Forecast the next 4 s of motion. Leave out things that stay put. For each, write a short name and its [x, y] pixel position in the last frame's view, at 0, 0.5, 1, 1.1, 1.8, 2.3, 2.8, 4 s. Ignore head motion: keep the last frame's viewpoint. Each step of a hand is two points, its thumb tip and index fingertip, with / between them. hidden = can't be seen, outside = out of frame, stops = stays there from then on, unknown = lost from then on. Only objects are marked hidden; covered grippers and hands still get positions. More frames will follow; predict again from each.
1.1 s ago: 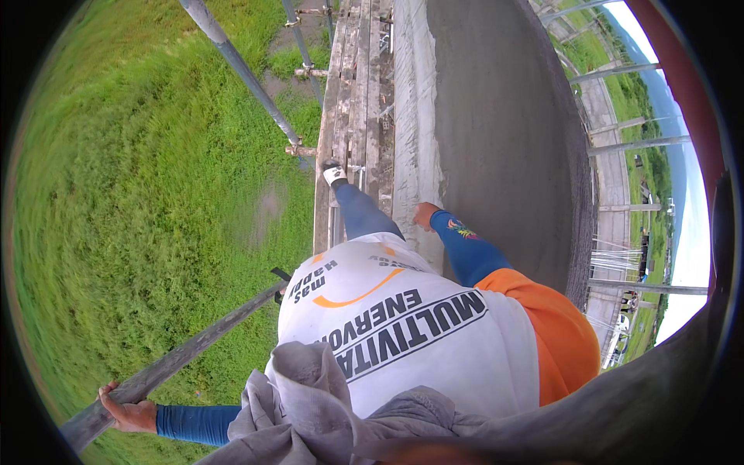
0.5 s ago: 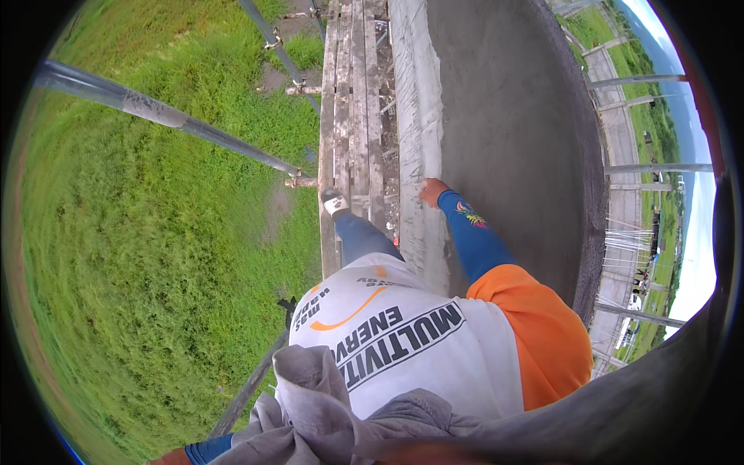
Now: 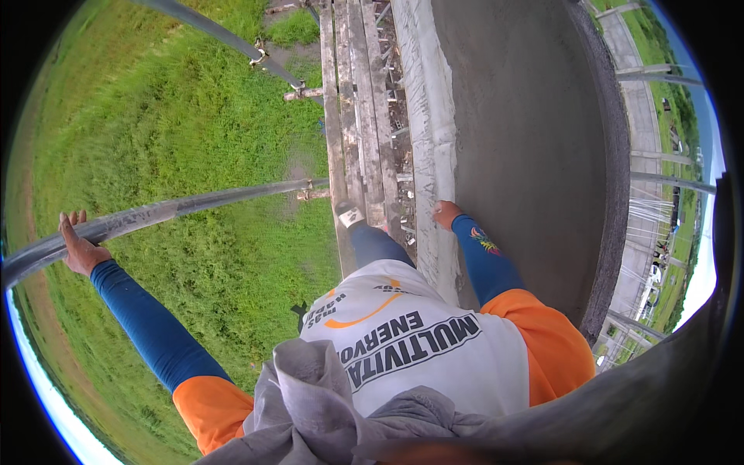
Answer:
left hand: [62, 216]/[65, 221] [75, 228]/[73, 234] [78, 257]/[82, 285] [80, 261]/[87, 292] [117, 1]/[89, 35] [104, 30]/[97, 45] [94, 63]/[92, 80] unknown
right hand: [431, 217]/[434, 215] [422, 178]/[423, 175] [408, 92]/[411, 94] [397, 54]/[399, 56] [369, 4]/[371, 6] [389, 11]/[389, 15] outside outside

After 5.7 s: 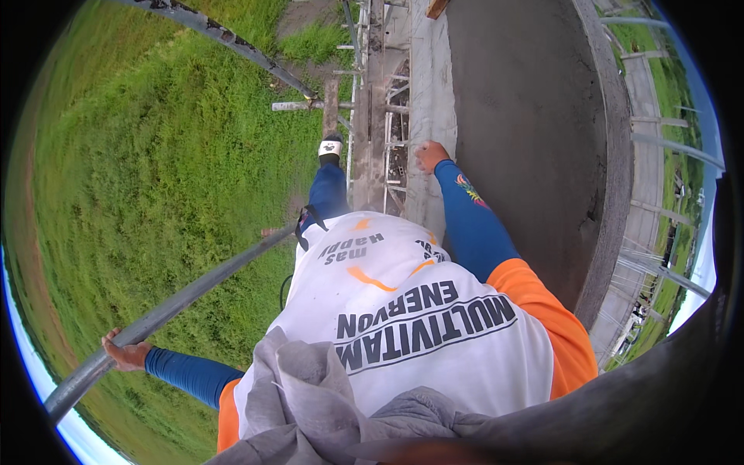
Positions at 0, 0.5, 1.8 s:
left hand: [104, 336]/[104, 341] [109, 326]/[119, 349] unknown
right hand: [413, 153]/[414, 155] [456, 4]/[455, 3] outside

